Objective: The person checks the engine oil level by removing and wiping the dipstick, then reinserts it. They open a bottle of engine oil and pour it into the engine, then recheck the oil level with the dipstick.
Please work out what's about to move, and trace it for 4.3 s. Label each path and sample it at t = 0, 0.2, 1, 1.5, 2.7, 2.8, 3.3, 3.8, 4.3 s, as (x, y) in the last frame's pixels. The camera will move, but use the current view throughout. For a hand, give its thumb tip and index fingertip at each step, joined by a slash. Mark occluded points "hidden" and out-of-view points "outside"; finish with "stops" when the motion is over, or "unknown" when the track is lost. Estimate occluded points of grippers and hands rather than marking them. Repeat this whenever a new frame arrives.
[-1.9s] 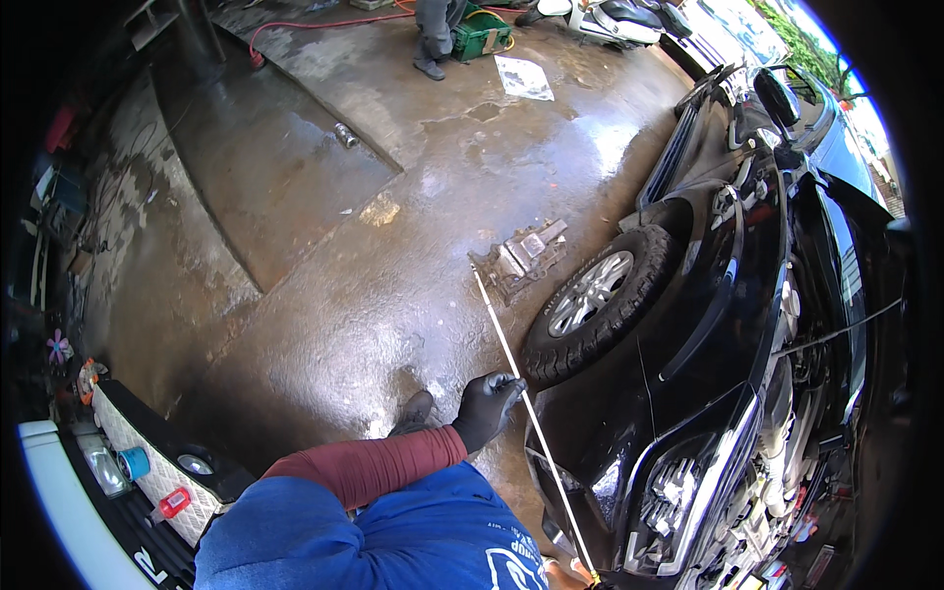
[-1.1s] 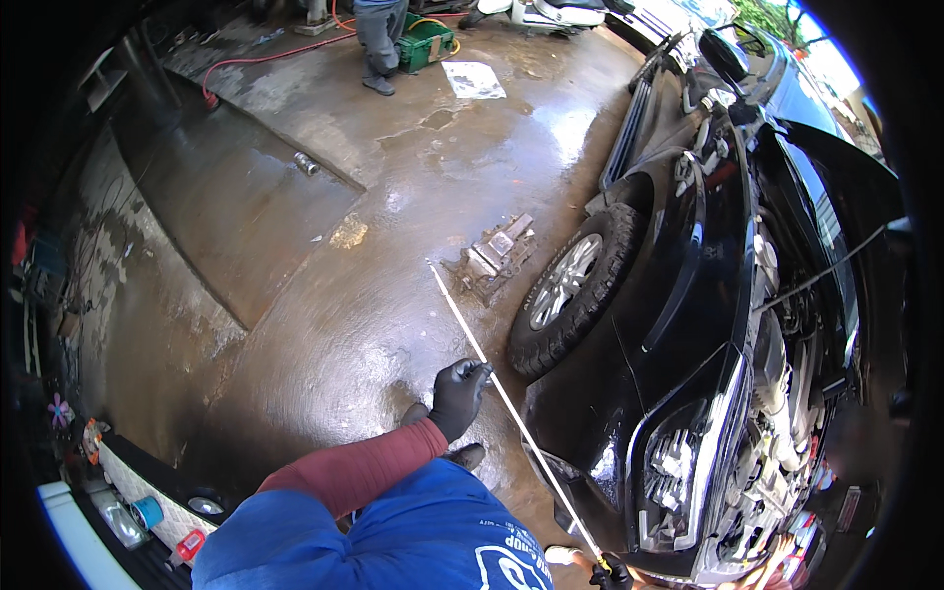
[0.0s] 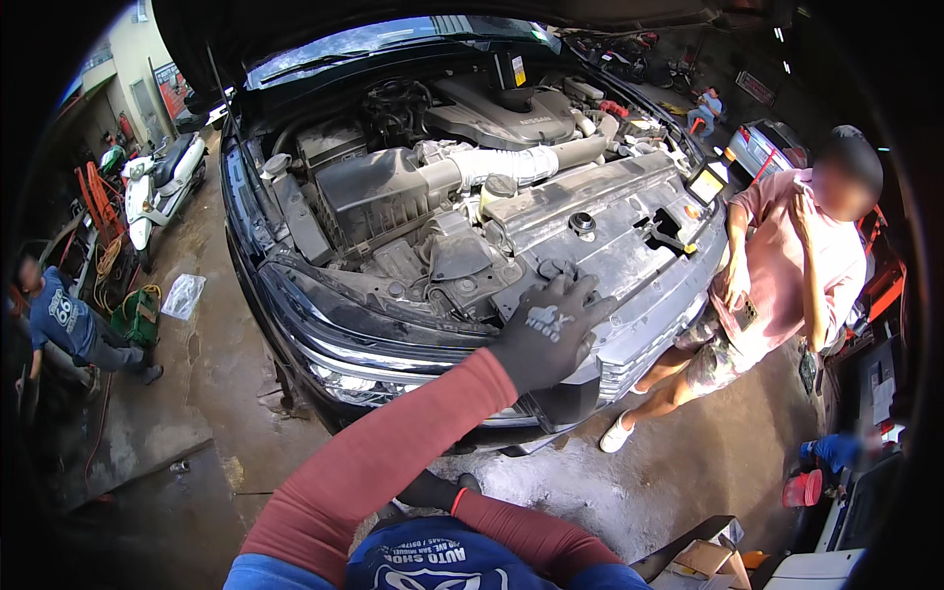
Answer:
long metal dipstick with yellow loop handle: (265, 493) (285, 495) (289, 507) (285, 516) (308, 540) (311, 543) (292, 515) (375, 480) (511, 326)
dark gray rag: (556, 273) (509, 294) (301, 525) (282, 525) (228, 576) (224, 573) (184, 536) (176, 525) (279, 424)
left hand: (587, 339)/(606, 304) (566, 311)/(581, 291) (298, 537)/(301, 525) (279, 524)/(283, 513) (211, 570)/(215, 569) (205, 569)/(209, 565) (158, 535)/(159, 525) (141, 517)/(139, 494) (285, 406)/(284, 405)
right hand: (375, 485)/(368, 463) (385, 485)/(372, 464) (318, 509)/(316, 507) (331, 512)/(334, 508) (357, 501)/(352, 487) (376, 512)/(369, 501) (487, 455)/(486, 438) (642, 375)/(634, 364) (687, 262)/(680, 251)

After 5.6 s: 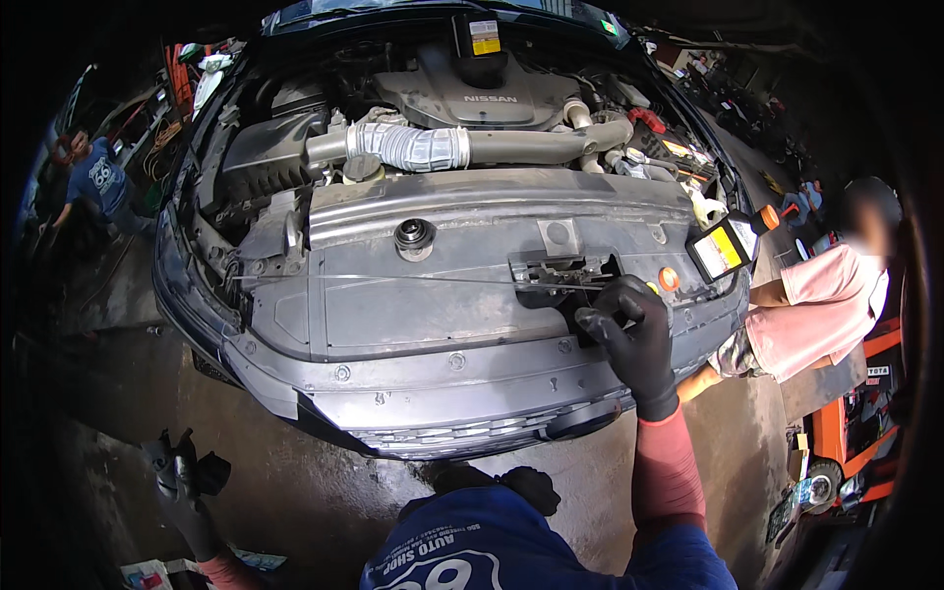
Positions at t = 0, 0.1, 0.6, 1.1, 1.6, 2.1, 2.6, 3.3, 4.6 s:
long metal dipstick with yellow loop handle: (450, 280) (542, 294) stops
dark gray rag: (195, 468) (227, 500) outside outside outside outside (481, 352) (441, 322) (441, 322)
left hand: (176, 456)/(167, 433) (204, 488)/(200, 468) (299, 587)/(300, 577) (367, 586)/(362, 579) outside outside (442, 577)/(428, 563) (449, 221)/(426, 186) (464, 40)/(452, 33)
right hand: (582, 320)/(602, 326) (473, 466)/(498, 417) outside outside outside outside (522, 393)/(503, 348) (591, 356)/(610, 312) (585, 344)/(617, 301)

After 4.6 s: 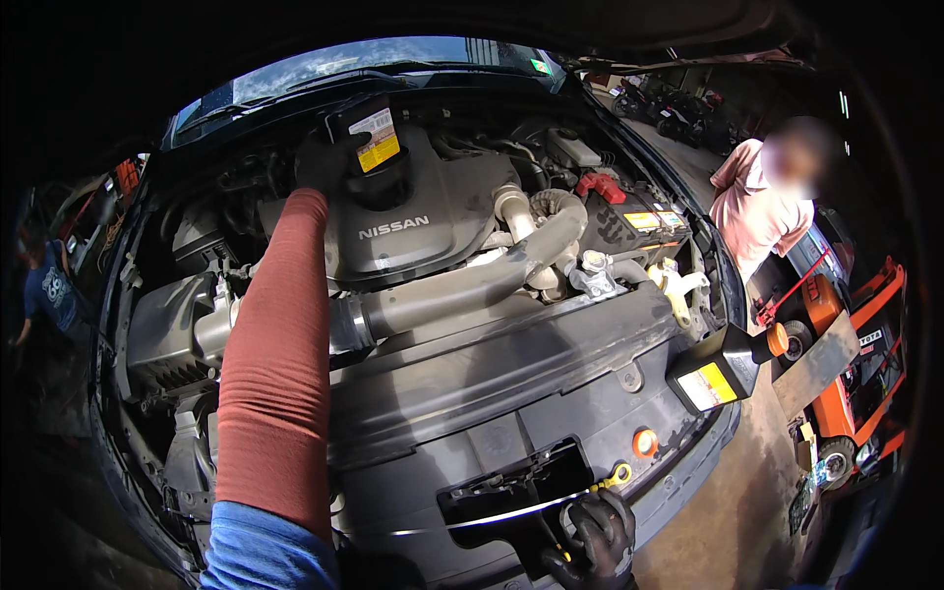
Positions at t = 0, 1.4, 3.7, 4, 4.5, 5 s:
black engine oil bottle: (366, 136) (304, 125) outside outside outside outside
orange bottle cap: (645, 442) (645, 442) (645, 444) outside outside outside
left hand: (355, 137)/(342, 128) (308, 128)/(290, 132) outside outside outside unknown
right hand: (543, 550)/(577, 509) (545, 544)/(573, 509) (636, 468)/(637, 434) outside outside outside

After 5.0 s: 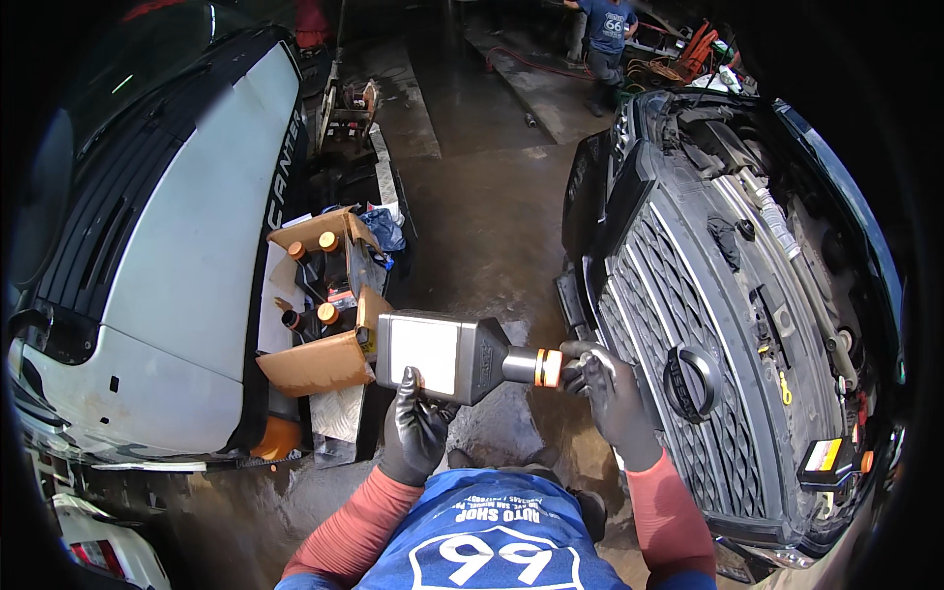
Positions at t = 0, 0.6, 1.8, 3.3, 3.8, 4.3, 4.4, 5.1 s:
black engine oil bottle: (447, 358) (434, 357) (327, 254) (305, 291) stops
orange bottle cap: (550, 369) (525, 375) (394, 297) hidden (344, 273) (344, 273) (344, 273) hidden
black engine oil bottle: (829, 463) (829, 463) hidden (831, 462) (825, 396) (621, 323) (593, 314) (555, 298)
orange bottle cap: (866, 462) (866, 462) hidden (867, 462) (820, 402) (656, 276) (637, 264) (654, 261)
left hand: (402, 373)/(424, 355) (378, 369)/(401, 355) (330, 414)/(322, 397) (668, 454)/(673, 431) (711, 432)/(714, 368) (607, 362)/(604, 283) (582, 346)/(578, 274) (583, 334)/(594, 257)
right hand: (590, 360)/(565, 358) (527, 413)/(543, 359) (377, 304)/(391, 316) (848, 470)/(858, 475) (840, 402)/(843, 396) (612, 336)/(667, 303) (595, 305)/(650, 300) (633, 284)/(647, 250)

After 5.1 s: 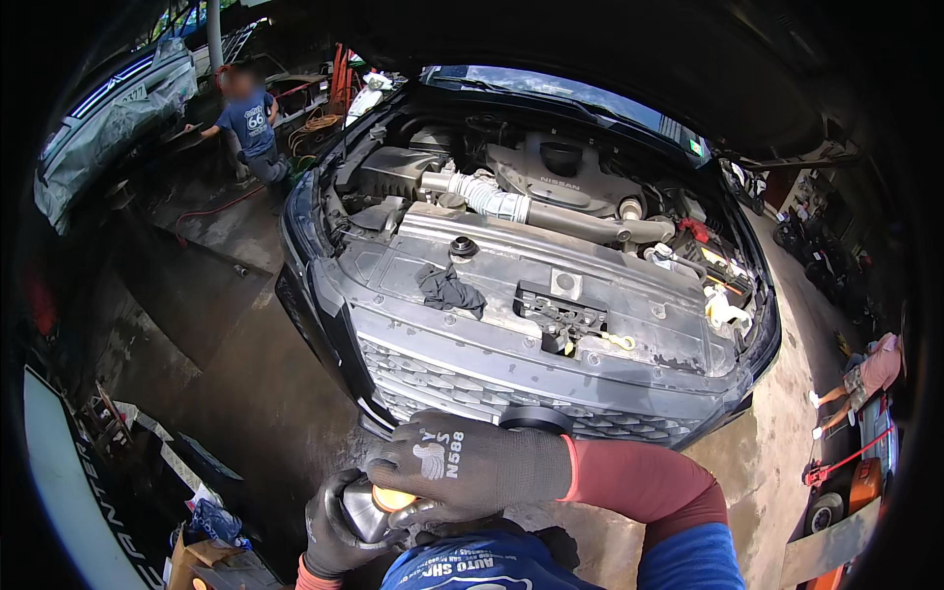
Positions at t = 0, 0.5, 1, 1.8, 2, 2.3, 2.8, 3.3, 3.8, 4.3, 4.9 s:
black engine oil bottle: (364, 509) (371, 509) (379, 493) (390, 468) (390, 465) (387, 461) (406, 467) (430, 465) (421, 465) (430, 440) (509, 448)
orange bottle cap: (391, 494) hidden hidden (398, 425) (407, 435) (395, 418) (427, 437) (456, 439) (452, 430) (659, 334) (675, 350)
left hand: (410, 530)/(353, 474) (415, 521)/(363, 464) (408, 530)/(350, 467) (423, 485)/(362, 447) (420, 482)/(364, 441) (420, 476)/(358, 440) (435, 492)/(382, 443) (449, 493)/(405, 434) (453, 487)/(400, 434) (449, 475)/(388, 412) (512, 401)/(509, 385)
right hand: (397, 514)/(379, 468) (379, 498)/(389, 466) (389, 500)/(390, 477) (396, 456)/(411, 417) (414, 462)/(382, 419) (401, 451)/(404, 410) (421, 467)/(427, 422) (456, 468)/(442, 422) (460, 458)/(417, 410) (646, 343)/(658, 326) (586, 454)/(487, 404)

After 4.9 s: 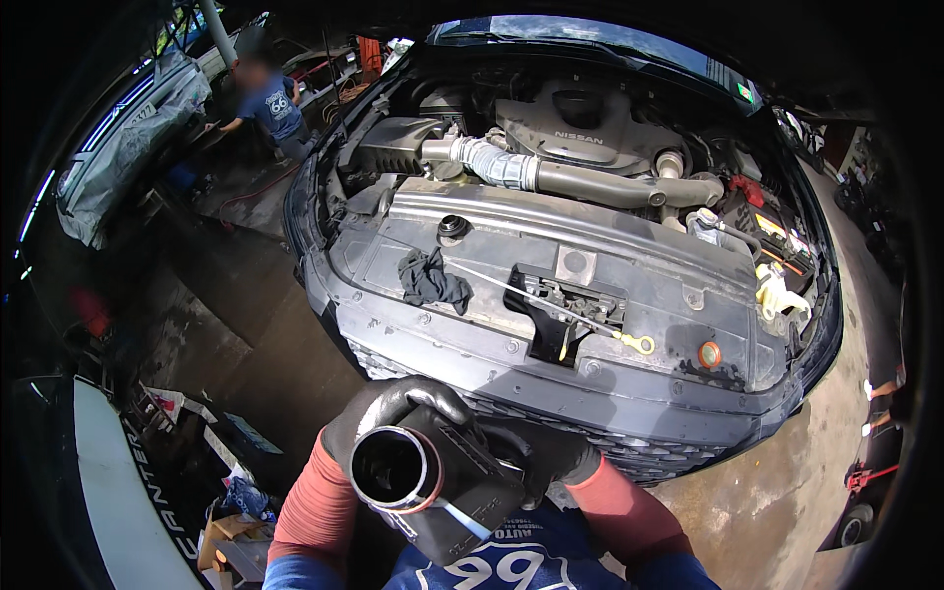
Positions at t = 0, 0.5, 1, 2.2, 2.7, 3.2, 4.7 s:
black engine oil bottle: (443, 487) (464, 428) (508, 309) (547, 298) (605, 272) (653, 138) (644, 130)
left hand: (430, 447)/(444, 420) (374, 421)/(517, 348) (394, 263)/(448, 210) (528, 358)/(507, 224) (488, 283)/(484, 185) (534, 144)/(526, 111) (566, 133)/(569, 99)
right hand: (541, 504)/(453, 419) (490, 499)/(473, 371) (450, 383)/(534, 303) (533, 368)/(581, 271) (588, 303)/(634, 254) (643, 145)/(668, 125) (638, 127)/(661, 108)

